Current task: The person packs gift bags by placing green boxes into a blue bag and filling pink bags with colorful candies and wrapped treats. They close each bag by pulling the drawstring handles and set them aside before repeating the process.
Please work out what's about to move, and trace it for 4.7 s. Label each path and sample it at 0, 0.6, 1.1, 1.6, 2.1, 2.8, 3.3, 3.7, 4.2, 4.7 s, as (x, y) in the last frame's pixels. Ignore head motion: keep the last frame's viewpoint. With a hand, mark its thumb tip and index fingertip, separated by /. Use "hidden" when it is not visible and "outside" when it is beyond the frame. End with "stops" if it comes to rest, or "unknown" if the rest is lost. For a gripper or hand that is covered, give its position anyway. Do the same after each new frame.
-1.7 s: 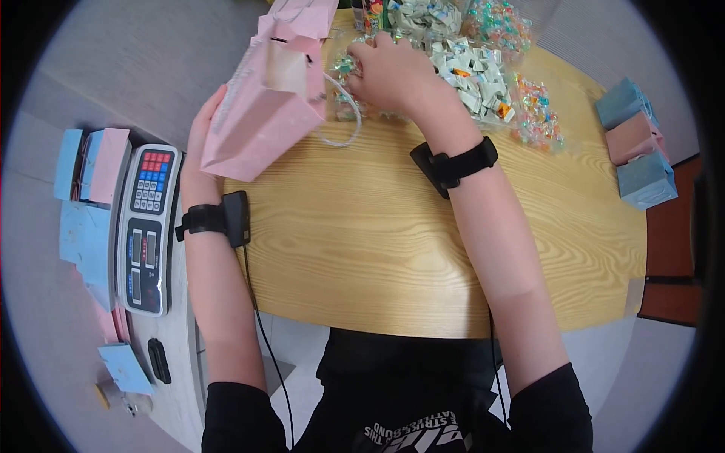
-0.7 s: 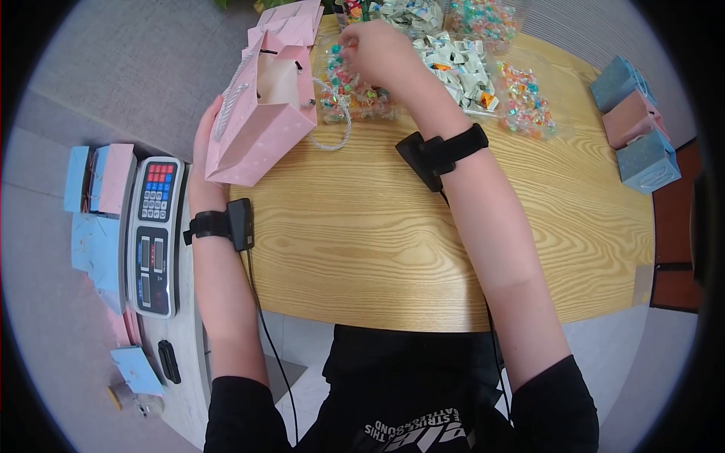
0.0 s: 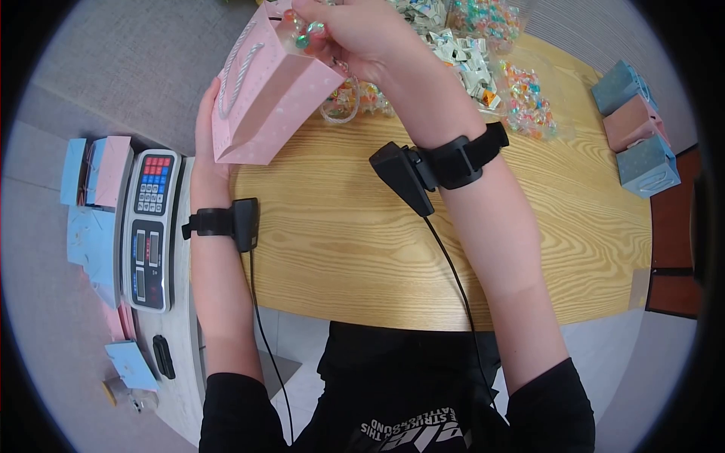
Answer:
pink gift bag with rope handles: (270, 88) (276, 96) (245, 94) (248, 101) (259, 132) (277, 146) stops
handful of colorful candies: hidden hidden hidden hidden hidden (346, 73) (356, 52) (313, 44) hidden hidden
left hand: (221, 82)/(251, 73) (226, 84)/(254, 77) (198, 95)/(226, 86) (196, 101)/(216, 95) (211, 110)/(232, 112) (216, 137)/(234, 131) stops
right hand: (299, 3)/(291, 10) (291, 66)/(278, 56) (328, 15)/(322, 11) (345, 98)/(342, 67) (345, 96)/(335, 66) (353, 83)/(350, 76) (358, 66)/(356, 59) (314, 56)/(310, 47) (276, 130)/(265, 119) (285, 114)/(272, 100)

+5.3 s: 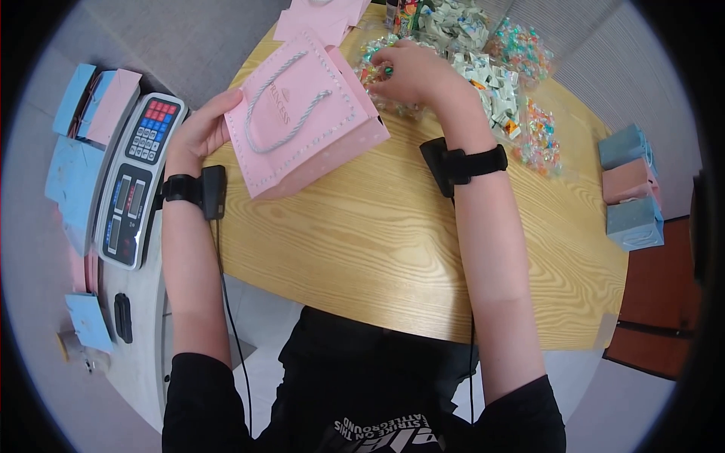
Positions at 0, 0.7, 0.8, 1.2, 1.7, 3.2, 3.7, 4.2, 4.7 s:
handful of colorful candies: (386, 70) (386, 69) (387, 65) (392, 59) (389, 41) hidden hidden hidden hidden
handful of colorful candies: hidden hidden hidden hidden hidden hidden hidden (385, 72) (401, 47)
right hand: (374, 90)/(380, 65) (387, 84)/(386, 65) (392, 78)/(388, 61) (394, 66)/(392, 61) (394, 47)/(390, 41) (404, 55)/(400, 41) (385, 92)/(380, 59) (391, 88)/(384, 68) (400, 61)/(393, 48)

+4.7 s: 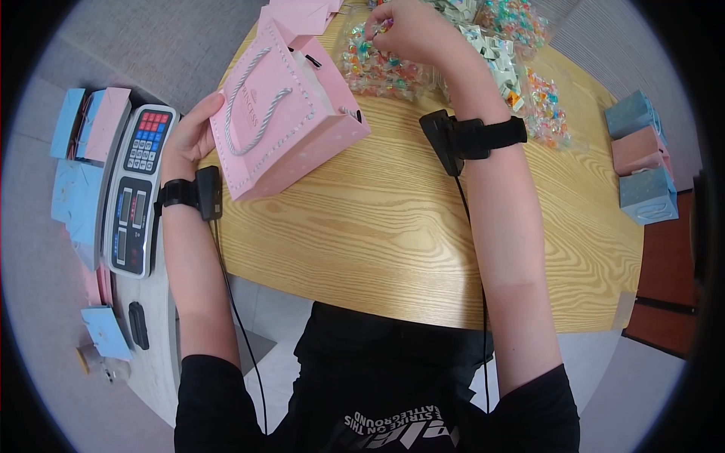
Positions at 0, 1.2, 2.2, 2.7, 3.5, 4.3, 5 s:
handful of colorful candies: hidden hidden hidden (365, 55) (376, 39) (324, 33) hidden
right hand: (383, 40)/(375, 29) (300, 65)/(290, 68) (360, 57)/(359, 18) (363, 72)/(358, 36) (380, 54)/(370, 44) (332, 50)/(310, 41) (308, 105)/(292, 101)

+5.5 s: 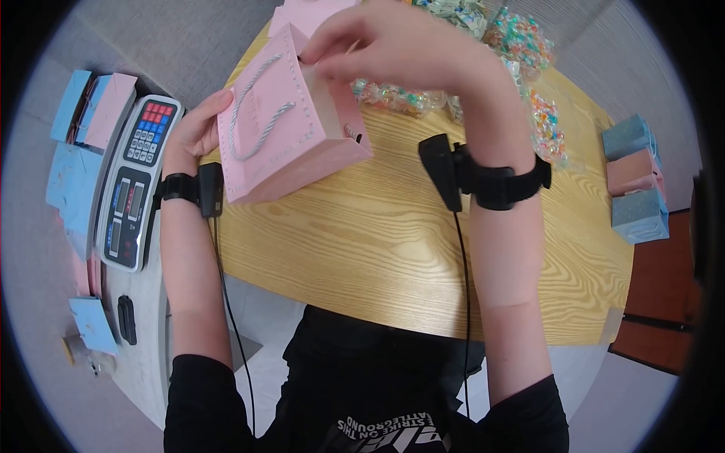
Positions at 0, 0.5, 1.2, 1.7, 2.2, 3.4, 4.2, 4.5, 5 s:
right hand: (339, 72)/(324, 71) (389, 77)/(388, 65) (378, 94)/(385, 68) (392, 83)/(390, 64) (388, 86)/(396, 72) (384, 49)/(370, 36) (303, 98)/(286, 81) (303, 125)/(299, 117) (370, 36)/(363, 24)

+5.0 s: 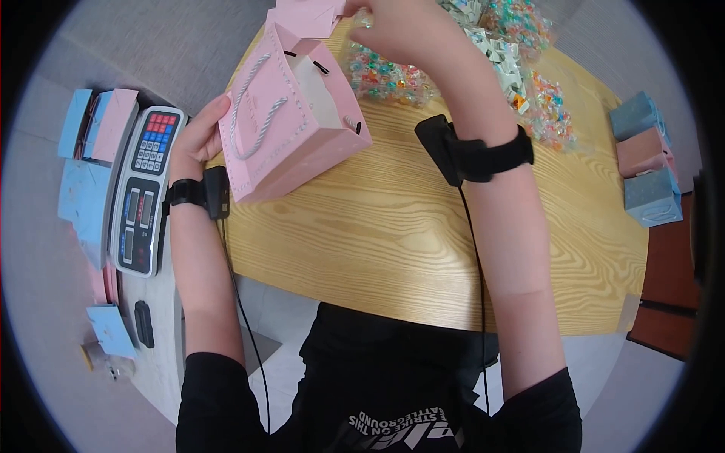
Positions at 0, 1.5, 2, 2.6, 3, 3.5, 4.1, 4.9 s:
handful of colorful candies: hidden (382, 46) (348, 30) hidden hidden hidden hidden hidden
right hand: (357, 29)/(350, 18) (394, 55)/(379, 42) (362, 35)/(335, 25) (305, 113)/(282, 101) (297, 140)/(282, 125) (355, 59)/(325, 56) (390, 82)/(381, 49) (394, 62)/(390, 56)

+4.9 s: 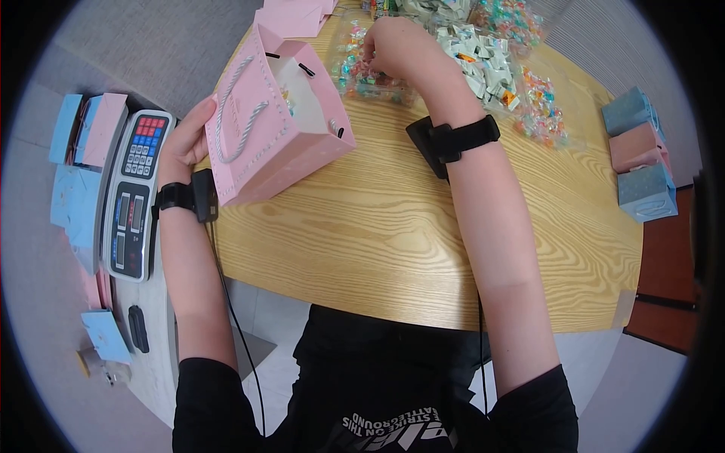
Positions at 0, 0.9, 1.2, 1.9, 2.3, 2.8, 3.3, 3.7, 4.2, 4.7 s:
pink gift bag with rope handles: (276, 118) (276, 118) (276, 118) (274, 119) (273, 120) (275, 119) (268, 132) (273, 115) (272, 114) (287, 120)
handful of colorful candies: hidden hidden (372, 44) (307, 44) hidden hidden hidden hidden hidden hidden
right hand: (382, 61)/(377, 54) (378, 68)/(374, 64) (385, 42)/(375, 38) (311, 45)/(310, 44) (269, 87)/(266, 82) (293, 115)/(281, 111) (245, 113)/(243, 100) (276, 74)/(258, 75) (305, 23)/(297, 15) (307, 73)/(347, 74)

